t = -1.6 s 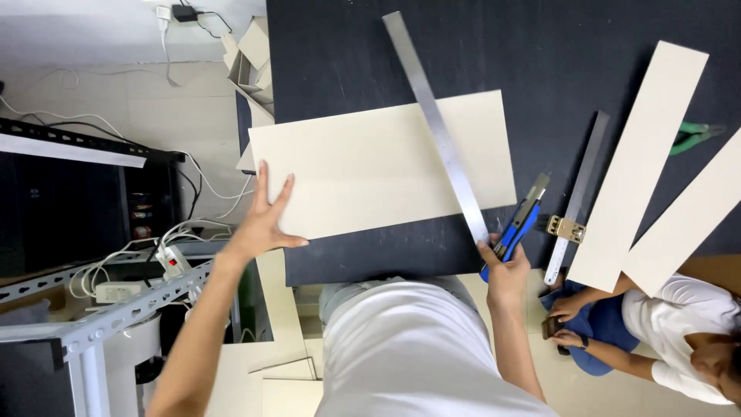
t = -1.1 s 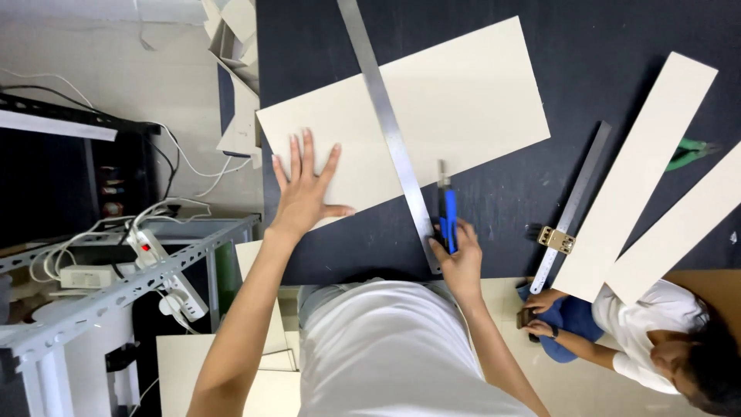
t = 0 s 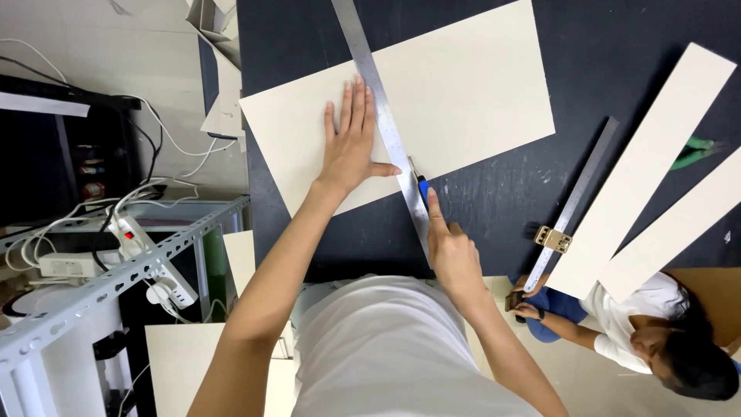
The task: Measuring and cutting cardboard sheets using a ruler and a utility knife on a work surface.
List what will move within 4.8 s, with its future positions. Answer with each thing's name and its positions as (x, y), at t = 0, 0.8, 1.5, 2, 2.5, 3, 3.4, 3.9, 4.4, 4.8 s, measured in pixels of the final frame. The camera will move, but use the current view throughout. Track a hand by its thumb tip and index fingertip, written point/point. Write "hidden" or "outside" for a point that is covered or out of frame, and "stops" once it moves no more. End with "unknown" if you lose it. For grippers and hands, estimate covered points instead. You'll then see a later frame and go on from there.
large cream cardboard sheet: (399, 109) (400, 107) (400, 108) (400, 109) (398, 109) (395, 112) (388, 118) stops
blue utility knife: (425, 193) (424, 189) (424, 189) (423, 190) (422, 189) (423, 188) (389, 84) (419, 188) (387, 80) (403, 150)
left hand: (399, 176)/(372, 92) (400, 175)/(374, 90) (398, 175)/(395, 96) (399, 175)/(396, 97) (397, 176)/(394, 97) (394, 176)/(373, 90) stops
right hand: (434, 229)/(431, 193) (434, 233)/(430, 194) (435, 234)/(430, 194) (434, 234)/(429, 194) (433, 234)/(428, 194) (437, 229)/(430, 190) (402, 117)/(395, 78) (433, 224)/(419, 187) (395, 110)/(389, 69) (414, 182)/(404, 145)

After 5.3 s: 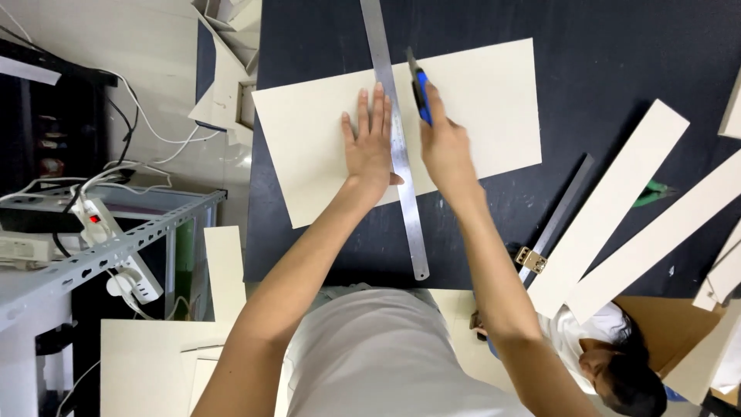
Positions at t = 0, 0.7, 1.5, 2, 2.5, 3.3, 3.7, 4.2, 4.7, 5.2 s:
blue utility knife: (420, 93) (445, 219) (420, 157) (431, 229) (442, 106) (430, 87) (423, 161) (429, 197) (435, 217) (432, 219)
right hand: (426, 133)/(426, 91) (452, 242)/(448, 206) (427, 186)/(425, 149) (440, 260)/(438, 224) (448, 133)/(444, 101) (435, 117)/(440, 80) (428, 191)/(434, 154) (431, 229)/(439, 194) (439, 250)/(447, 214) (440, 257)/(441, 223)

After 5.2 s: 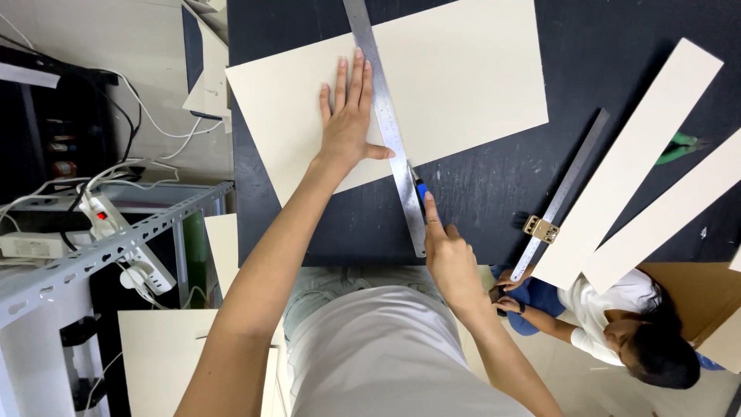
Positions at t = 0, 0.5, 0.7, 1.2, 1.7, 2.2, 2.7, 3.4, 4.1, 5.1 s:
blue utility knife: (421, 193) (422, 194) (421, 194) (442, 171) (381, 60) (414, 184) (390, 60) (404, 149) (374, 50) (399, 63)
right hand: (433, 233)/(431, 197) (437, 238)/(428, 199) (435, 240)/(428, 200) (453, 195)/(440, 154) (393, 92)/(389, 49) (431, 222)/(421, 182) (400, 91)/(401, 46) (411, 182)/(402, 140) (387, 78)/(385, 32) (409, 100)/(405, 52)

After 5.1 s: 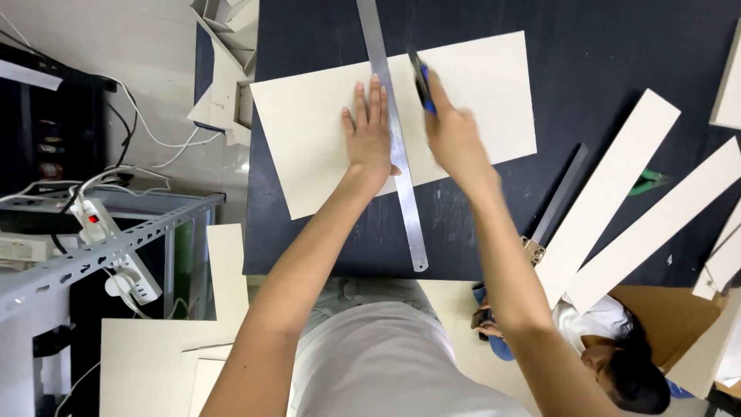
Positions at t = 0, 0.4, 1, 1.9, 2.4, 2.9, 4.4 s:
large cream cardboard sheet: (397, 122) (397, 122) (405, 122) (342, 143) (339, 149) (330, 188) (333, 177)
square cream cardboard piece: hidden hidden hidden (651, 218) (627, 238) stops
long steel ruler: (391, 127) (393, 127) (392, 127) (386, 137) (386, 137) (363, 156) (486, 151)
blue utility knife: (424, 87) (399, 87) (480, 216) (601, 307) (598, 276) (435, 204) (511, 236)
steel ruler with brass stop: (552, 214) (552, 214) (552, 214) (552, 214) (552, 214) (552, 214) (499, 189)
left hand: (394, 176)/(383, 92) (394, 175)/(383, 91) (393, 177)/(384, 93) (374, 153)/(352, 78) (336, 147)/(305, 78) (282, 166)/(266, 161) (275, 171)/(267, 157)
right hand: (432, 119)/(429, 78) (410, 115)/(402, 78) (477, 238)/(480, 215) (597, 275)/(597, 282) (557, 260)/(582, 284) (416, 237)/(439, 222) (511, 257)/(548, 230)

